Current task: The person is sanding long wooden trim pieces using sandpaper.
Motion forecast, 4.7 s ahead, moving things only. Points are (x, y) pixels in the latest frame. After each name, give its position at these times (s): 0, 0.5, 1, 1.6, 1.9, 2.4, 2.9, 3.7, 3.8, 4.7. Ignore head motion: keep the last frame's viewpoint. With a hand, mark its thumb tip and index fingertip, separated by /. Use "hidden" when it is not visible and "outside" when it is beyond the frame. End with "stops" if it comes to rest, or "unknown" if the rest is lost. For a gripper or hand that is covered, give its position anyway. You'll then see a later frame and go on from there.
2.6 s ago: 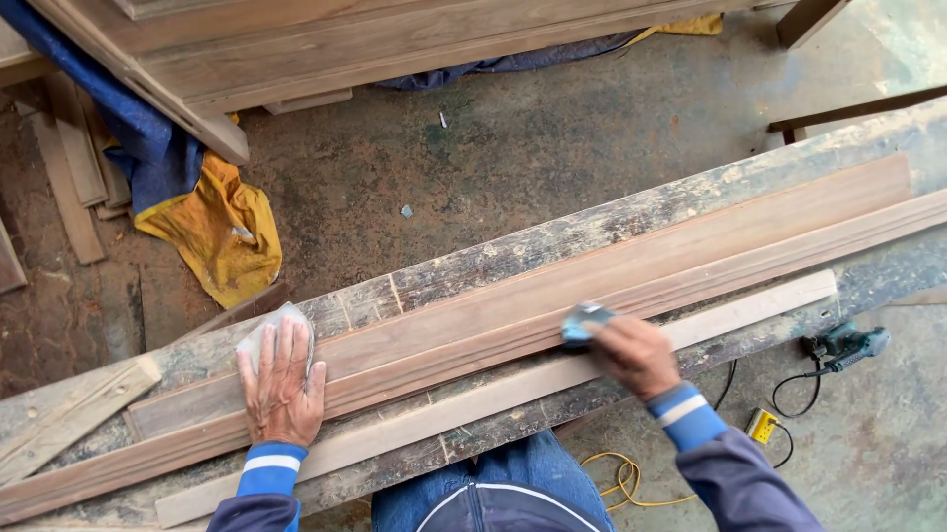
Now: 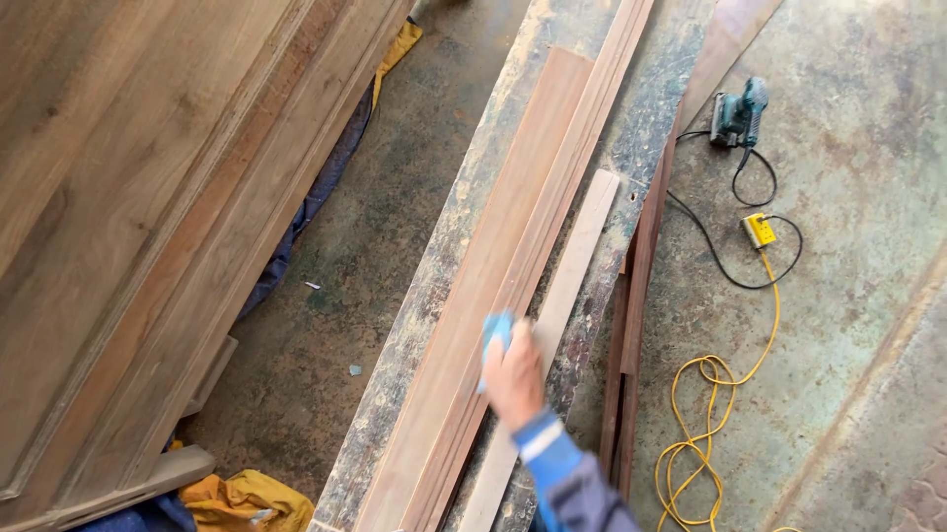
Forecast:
folded blue sandpaper: (496, 340) (524, 285) (529, 277) (490, 359) (503, 317) (465, 400) (461, 418) (532, 246) (528, 242) (461, 365)
gray-white sandpaper sheet: hidden hidden outside outside outside outside outside (469, 373) (432, 461) outside
long grooved wooden trim: hidden hidden (513, 303) (504, 318) (504, 319) (503, 329) (497, 334) (503, 307) (500, 304) (483, 333)
right hand: (499, 332)/(502, 333) (531, 272)/(529, 279) (532, 266)/(539, 269) (496, 347)/(497, 352) (514, 306)/(515, 307) (466, 389)/(473, 392) (461, 404)/(470, 404) (534, 233)/(547, 239) (530, 231)/(542, 239) (466, 353)/(468, 361)

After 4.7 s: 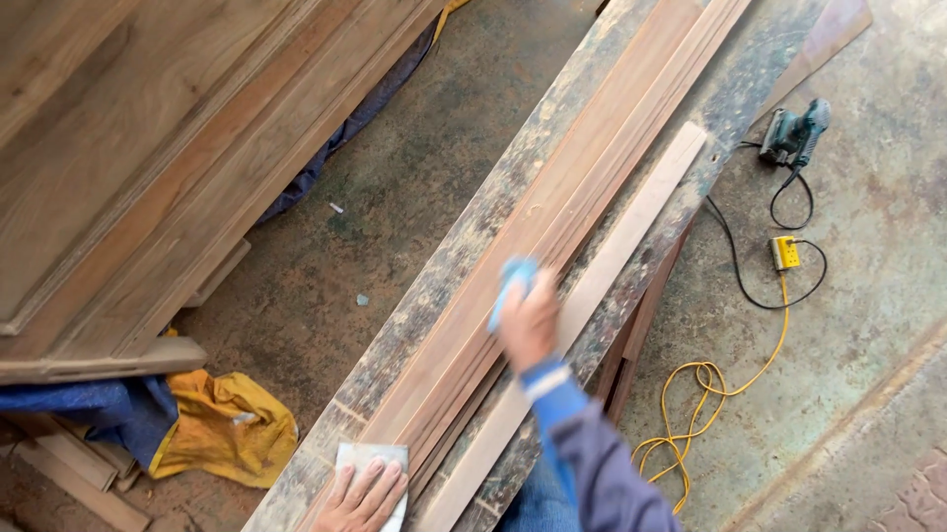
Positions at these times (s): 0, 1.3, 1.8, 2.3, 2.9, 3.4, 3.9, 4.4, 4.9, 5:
folded blue sandpaper: (513, 285) (547, 282) (537, 299) (544, 287) (529, 315) (492, 368) (467, 410) (440, 443) (432, 452) (446, 434)
gray-white sandpaper sheet: (371, 483) (385, 486) (391, 487) (395, 489) (402, 486) (402, 480) outside outside stops
long grooved wooden trim: (527, 270) (547, 306) (547, 305) (554, 293) (553, 290) (539, 290) (543, 290) (505, 318) (480, 337) (478, 337)
left hand: (388, 507)/(400, 478) (399, 521)/(414, 488) (408, 521)/(418, 482) (402, 520)/(424, 481) (407, 519)/(427, 474) (407, 516)/(427, 473) outside/(379, 528) outside stops
right hand: (522, 274)/(521, 284) (571, 286)/(540, 284) (566, 290)/(534, 298) (567, 274)/(540, 287) (550, 315)/(523, 317) (512, 355)/(489, 365) (494, 398)/(464, 407) (460, 430)/(435, 440) (453, 437)/(423, 454) (464, 433)/(442, 436)

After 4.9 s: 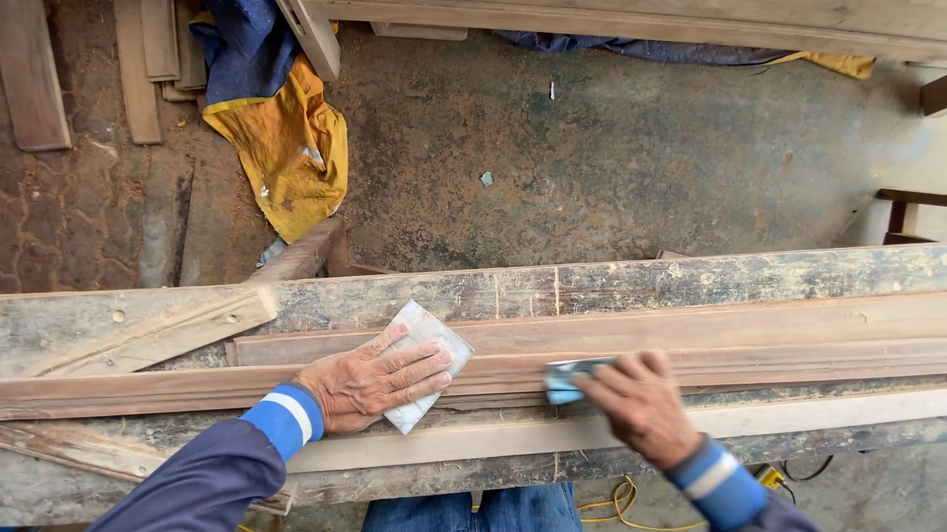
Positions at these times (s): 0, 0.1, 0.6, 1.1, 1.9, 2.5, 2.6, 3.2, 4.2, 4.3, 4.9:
folded blue sandpaper: (573, 380) (593, 378) (671, 370) (666, 370) (804, 369) (585, 380) (582, 379) (451, 382) (363, 390) (377, 385) (414, 395)
gray-white sandpaper sheet: (420, 365) (422, 365) (411, 364) (408, 363) (409, 366) (416, 363) (418, 366) (310, 352) stops
long grooved wooden trim: (784, 364) (787, 362) (785, 355) (767, 358) (755, 362) (793, 367) (794, 369) (751, 376) (724, 377) (717, 381) (729, 375)
left hand: (401, 399)/(449, 375) (400, 397)/(448, 374) (390, 395)/(444, 371) (396, 389)/(439, 371) (398, 396)/(438, 375) (400, 398)/(447, 371) (401, 402)/(449, 374) (285, 381)/(332, 348) (285, 388)/(331, 349) stops
right hand: (603, 388)/(567, 374) (609, 394)/(591, 377) (695, 385)/(674, 366) (702, 386)/(672, 365) (825, 385)/(807, 367) (616, 399)/(588, 376) (612, 400)/(583, 379) (480, 404)/(452, 384) (410, 403)/(374, 390) (416, 410)/(381, 387) (453, 407)/(415, 389)

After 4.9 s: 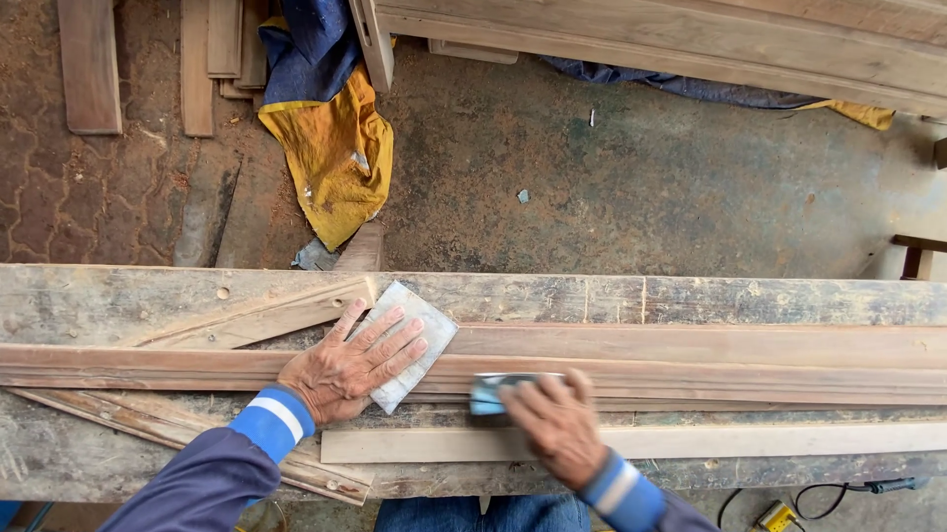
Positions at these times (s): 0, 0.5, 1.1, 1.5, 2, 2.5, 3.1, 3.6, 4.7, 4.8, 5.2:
folded blue sandpaper: (499, 393) (469, 391) (440, 388) (428, 383) (494, 387) (636, 385) (502, 381) (416, 376) (340, 385) (315, 382) (307, 380)
gray-white sandpaper sheet: (402, 344) (400, 344) (394, 338) (369, 339) (371, 340) (372, 341) (372, 341) (372, 340) (233, 266) stops
long grooved wooden trim: (848, 386) (855, 388) (838, 395) (818, 389) (827, 391) (849, 395) (826, 384) (790, 387) (621, 385) (620, 384) (610, 379)
left hand: (375, 377)/(426, 339) (373, 377)/(426, 338) (355, 364)/(403, 331) (344, 351)/(361, 305) (341, 356)/(361, 306) (339, 354)/(362, 309) (335, 354)/(362, 306) (332, 355)/(359, 303) (226, 324)/(202, 250) stops
right hand: (536, 408)/(502, 387) (504, 414)/(475, 392) (469, 407)/(445, 386) (457, 403)/(432, 390) (531, 398)/(503, 388) (650, 409)/(640, 393) (526, 395)/(504, 382) (452, 398)/(423, 377) (383, 407)/(346, 389) (350, 409)/(318, 389) (355, 405)/(318, 388)

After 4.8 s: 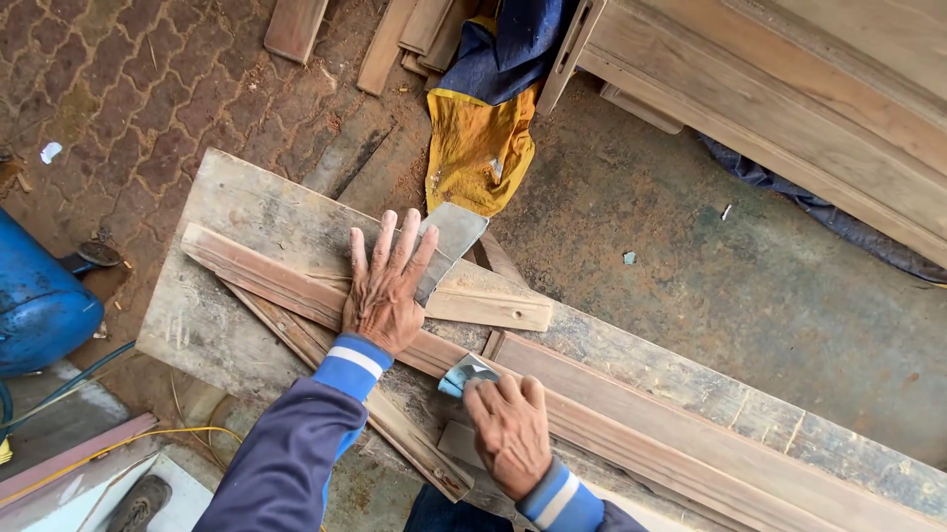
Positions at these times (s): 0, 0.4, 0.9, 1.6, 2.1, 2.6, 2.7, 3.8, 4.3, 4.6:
folded blue sandpaper: (466, 377) (457, 371) (552, 415) (517, 406) (564, 429) (529, 415) (537, 417) (567, 420) (423, 346) (422, 352)
gray-white sandpaper sheet: (442, 247) (445, 243) (445, 242) (445, 240) (444, 241) (440, 240) (442, 239) (439, 240) (434, 232) (338, 203)
long grooved wooden trim: (821, 528) (820, 520) (865, 531) (835, 524) (799, 514) outside (852, 531) outside (808, 516) (740, 491)
left hand: (411, 291)/(432, 225) (411, 288)/(431, 223) (415, 282)/(433, 224) (414, 280)/(430, 222) (411, 285)/(427, 220) (410, 282)/(426, 219) (412, 286)/(428, 220) (414, 290)/(428, 222) (429, 274)/(425, 217) (335, 245)/(336, 189)
right hand: (488, 415)/(469, 386) (491, 413)/(467, 384) (574, 434)/(561, 418) (541, 430)/(526, 414) (570, 444)/(560, 429) (552, 440)/(537, 416) (548, 437)/(539, 419) (578, 450)/(567, 421) (437, 386)/(425, 356) (440, 395)/(429, 364)

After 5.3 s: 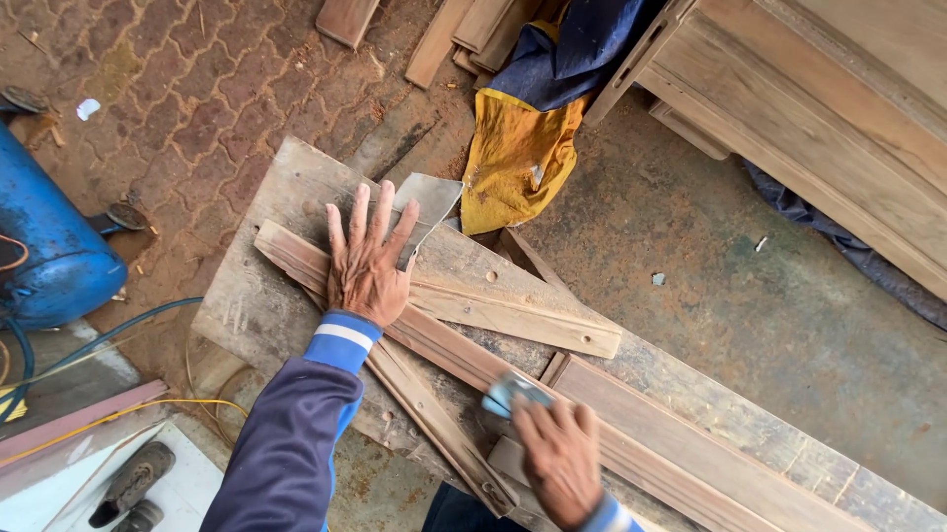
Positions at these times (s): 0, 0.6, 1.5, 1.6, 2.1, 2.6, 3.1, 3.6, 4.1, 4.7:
folded blue sandpaper: (512, 395) (666, 499) (725, 527) outside outside (697, 510) (729, 530) (701, 516) (723, 530) (698, 512)
gray-white sandpaper sheet: (419, 214) (415, 222) (706, 412) (703, 411) (706, 410) (708, 411) (708, 409) (706, 411) (656, 369) (654, 363)
long grooved wooden trim: (752, 525) outside outside outside outside outside outside outside outside outside
left hand: (401, 264)/(414, 201) (413, 255)/(415, 218) (664, 437)/(718, 402) (663, 434)/(713, 400) (663, 439)/(715, 400) (662, 441)/(716, 400) (653, 439)/(711, 397) (653, 443)/(711, 400) (607, 403)/(657, 356) (609, 398)/(651, 348)
right hand: (539, 423)/(513, 396) outside/(679, 496) outside outside outside outside/(708, 522) outside outside/(710, 529) outside/(724, 531) outside/(705, 523)

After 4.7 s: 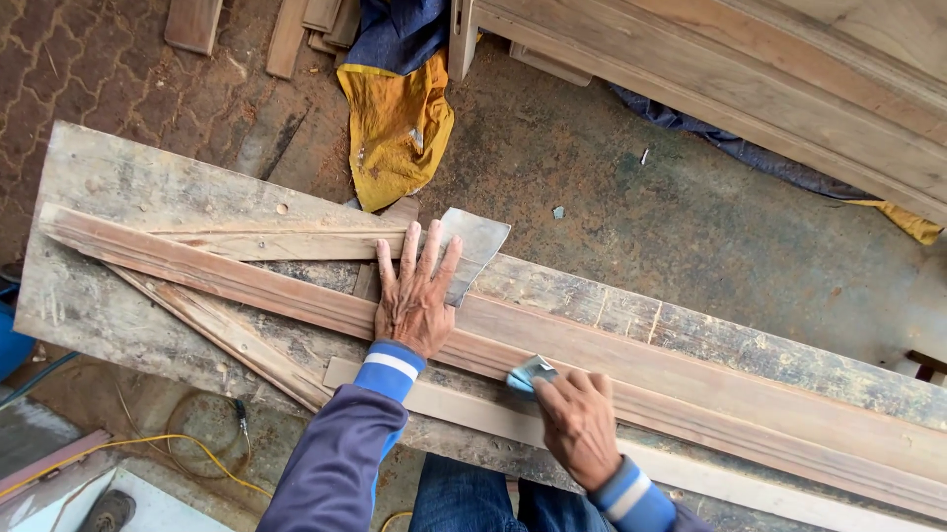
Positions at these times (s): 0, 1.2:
folded blue sandpaper: (530, 375) (642, 423)
long grooved wooden trim: (818, 460) (857, 465)
right hand: (542, 395)/(535, 383) (663, 439)/(646, 420)

